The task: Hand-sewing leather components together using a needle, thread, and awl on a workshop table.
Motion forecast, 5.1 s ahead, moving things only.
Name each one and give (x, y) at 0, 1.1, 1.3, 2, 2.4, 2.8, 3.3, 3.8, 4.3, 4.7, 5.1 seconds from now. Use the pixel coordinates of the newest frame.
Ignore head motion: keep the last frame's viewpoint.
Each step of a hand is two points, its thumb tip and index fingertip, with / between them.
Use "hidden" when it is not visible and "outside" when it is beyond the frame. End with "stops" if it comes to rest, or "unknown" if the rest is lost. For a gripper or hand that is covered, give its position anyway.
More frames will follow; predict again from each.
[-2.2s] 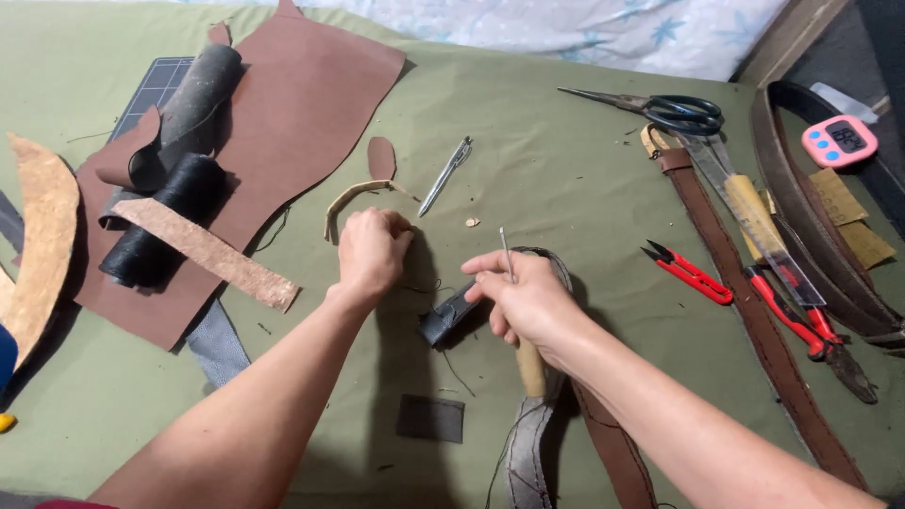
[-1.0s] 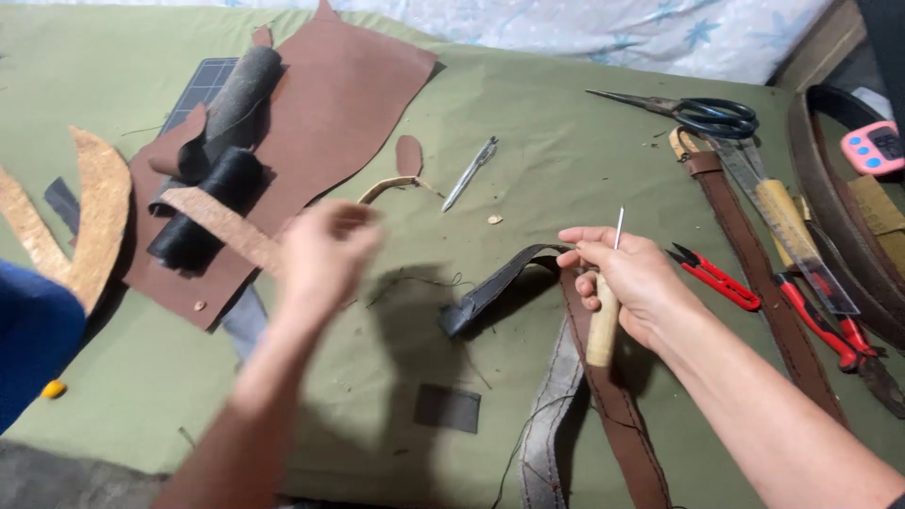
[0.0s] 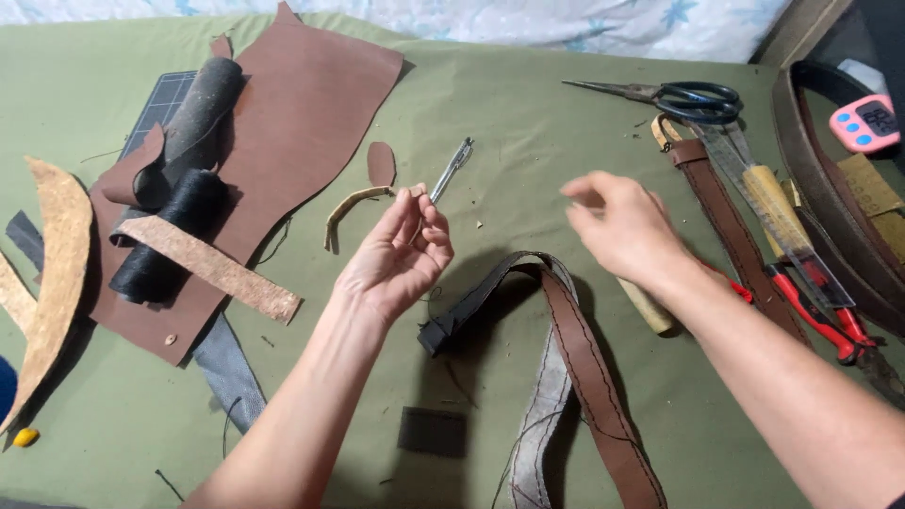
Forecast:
stitched brown and gray leather strap: (568, 346) (568, 346) (575, 358) (761, 257) (755, 269) (742, 272) stops
large curved cork piece: (62, 269) (62, 269) (62, 269) (62, 269) (62, 269) (62, 269) (62, 269) (68, 246) outside (493, 281) (492, 285)
left hand: (405, 192)/(424, 190) (332, 279)/(342, 283) (340, 290)/(346, 292) (343, 298)/(344, 299) (341, 299)/(345, 300) (443, 268)/(437, 263) (243, 210)/(244, 181) (102, 308)/(91, 301) (50, 222)/(34, 224) (433, 327)/(450, 300) (439, 335)/(442, 296)
right hand: (575, 213)/(565, 195) (535, 287)/(574, 247) (534, 284)/(545, 248) (755, 111)/(773, 106) (734, 154)/(761, 132) (502, 230)/(499, 226) (489, 284)/(490, 291) (505, 291)/(508, 299) (512, 289)/(517, 297) (591, 268)/(587, 269) (546, 254)/(549, 248)

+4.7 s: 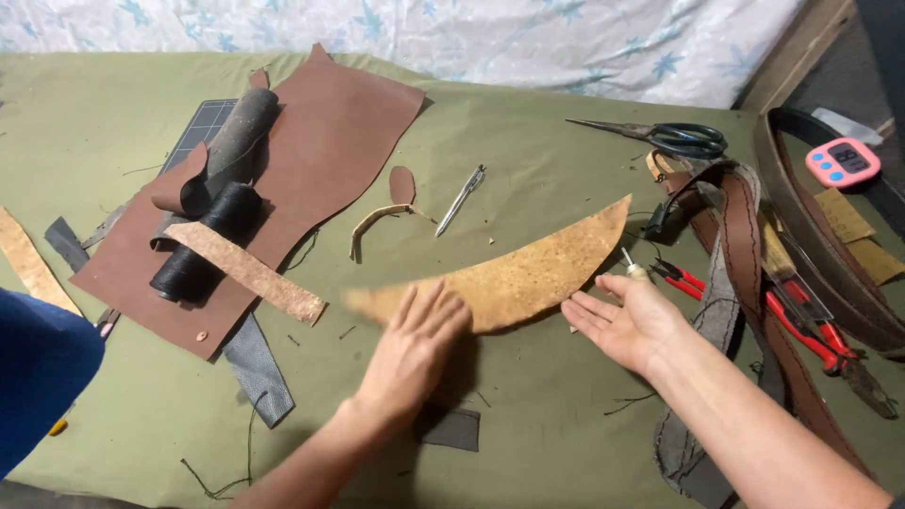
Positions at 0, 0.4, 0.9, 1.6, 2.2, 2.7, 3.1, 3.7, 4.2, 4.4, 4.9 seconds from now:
left hand: (450, 329)/(466, 304) (451, 342)/(455, 305) (472, 316)/(472, 309) (475, 316)/(473, 312) (479, 313)/(474, 303) (474, 315)/(472, 303) (474, 315)/(472, 303) (468, 317)/(472, 304) (492, 299)/(488, 288) (502, 294)/(498, 289) (474, 273)/(470, 267)
right hand: (595, 278)/(591, 281) (553, 266)/(556, 262) (506, 293)/(511, 290) (512, 297)/(504, 288) (526, 286)/(517, 278) (516, 284)/(512, 286) (514, 277)/(515, 282) (512, 286)/(509, 288) (560, 265)/(554, 263) (639, 256)/(633, 253) (654, 265)/(638, 265)

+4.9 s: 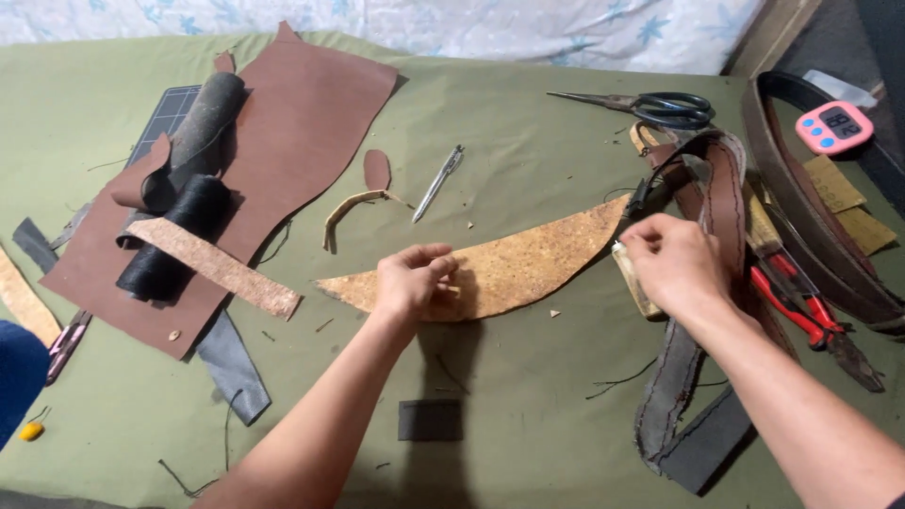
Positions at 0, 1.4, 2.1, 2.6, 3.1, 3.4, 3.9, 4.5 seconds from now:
small oval cork piece: hidden hidden hidden (437, 260) (438, 241) (461, 220) (443, 230) hidden
reddish-brown sanding stick: hidden hidden hidden hidden hidden (512, 139) (467, 224) (464, 241)
left hand: (455, 257)/(450, 251) (438, 265)/(439, 259) (441, 263)/(438, 257) (443, 264)/(440, 260) (443, 243)/(436, 235) (462, 224)/(461, 218) (455, 238)/(459, 232) (443, 234)/(448, 226)
right hand: (637, 242)/(622, 242) (613, 276)/(629, 261) unknown

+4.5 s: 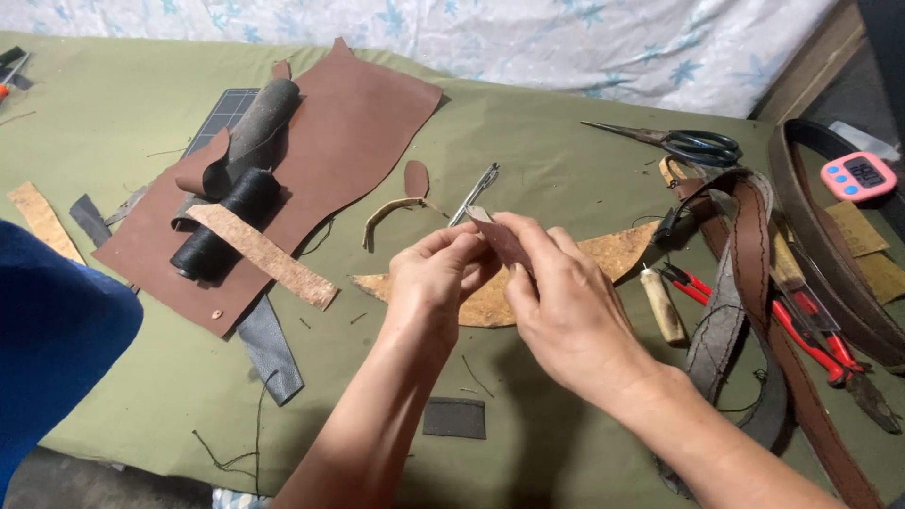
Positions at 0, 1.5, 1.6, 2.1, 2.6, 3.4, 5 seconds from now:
small oval cork piece: hidden hidden (490, 228) (475, 231) (460, 234) (465, 243) hidden
reddish-brown sanding stick: (505, 243) (532, 286) (532, 293) (522, 284) (506, 276) (500, 278) hidden
left hand: (482, 236)/(487, 230) (489, 239)/(496, 220) (492, 239)/(491, 224) (483, 235)/(490, 232) (467, 236)/(466, 229) (467, 246)/(471, 242) (468, 260)/(477, 259)
right hand: (524, 271)/(494, 216) (505, 239)/(485, 228) (504, 244)/(482, 234) (500, 251)/(484, 225) (494, 277)/(460, 236) (495, 280)/(463, 240) (764, 184)/(757, 173)

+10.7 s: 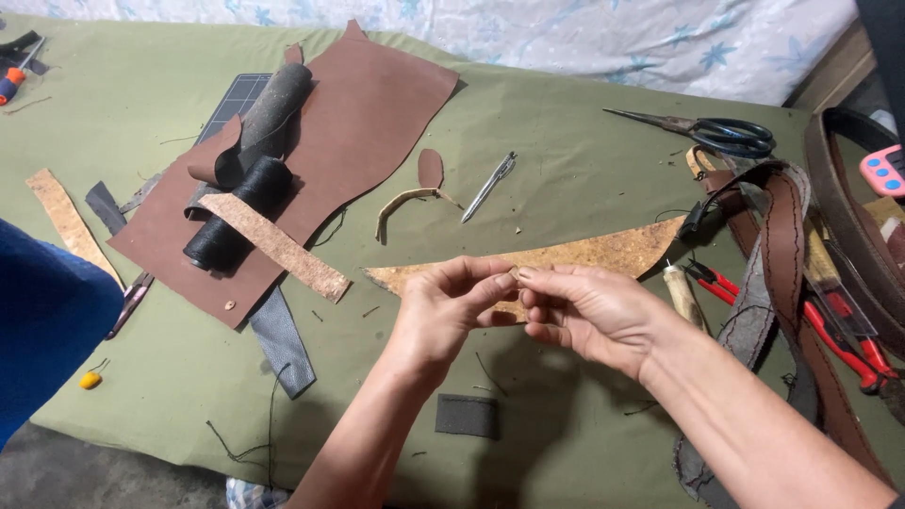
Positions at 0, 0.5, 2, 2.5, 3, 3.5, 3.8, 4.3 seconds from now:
small oval cork piece: (516, 273) (521, 272) hidden hidden hidden (487, 241) (485, 241) (481, 252)
large black-handled scissors: (703, 131) (703, 131) (698, 129) (678, 161) (644, 218) (568, 346) (572, 351) (558, 342)
left hand: (518, 275)/(514, 268) (520, 281)/(519, 265) (503, 277)/(505, 283) (517, 289)/(513, 285) (500, 253)/(497, 253) (484, 240)/(484, 242) (483, 239)/(485, 244) (476, 247)/(485, 257)
right hand: (523, 273)/(519, 288) (526, 272)/(522, 289) (707, 130)/(700, 126) unknown

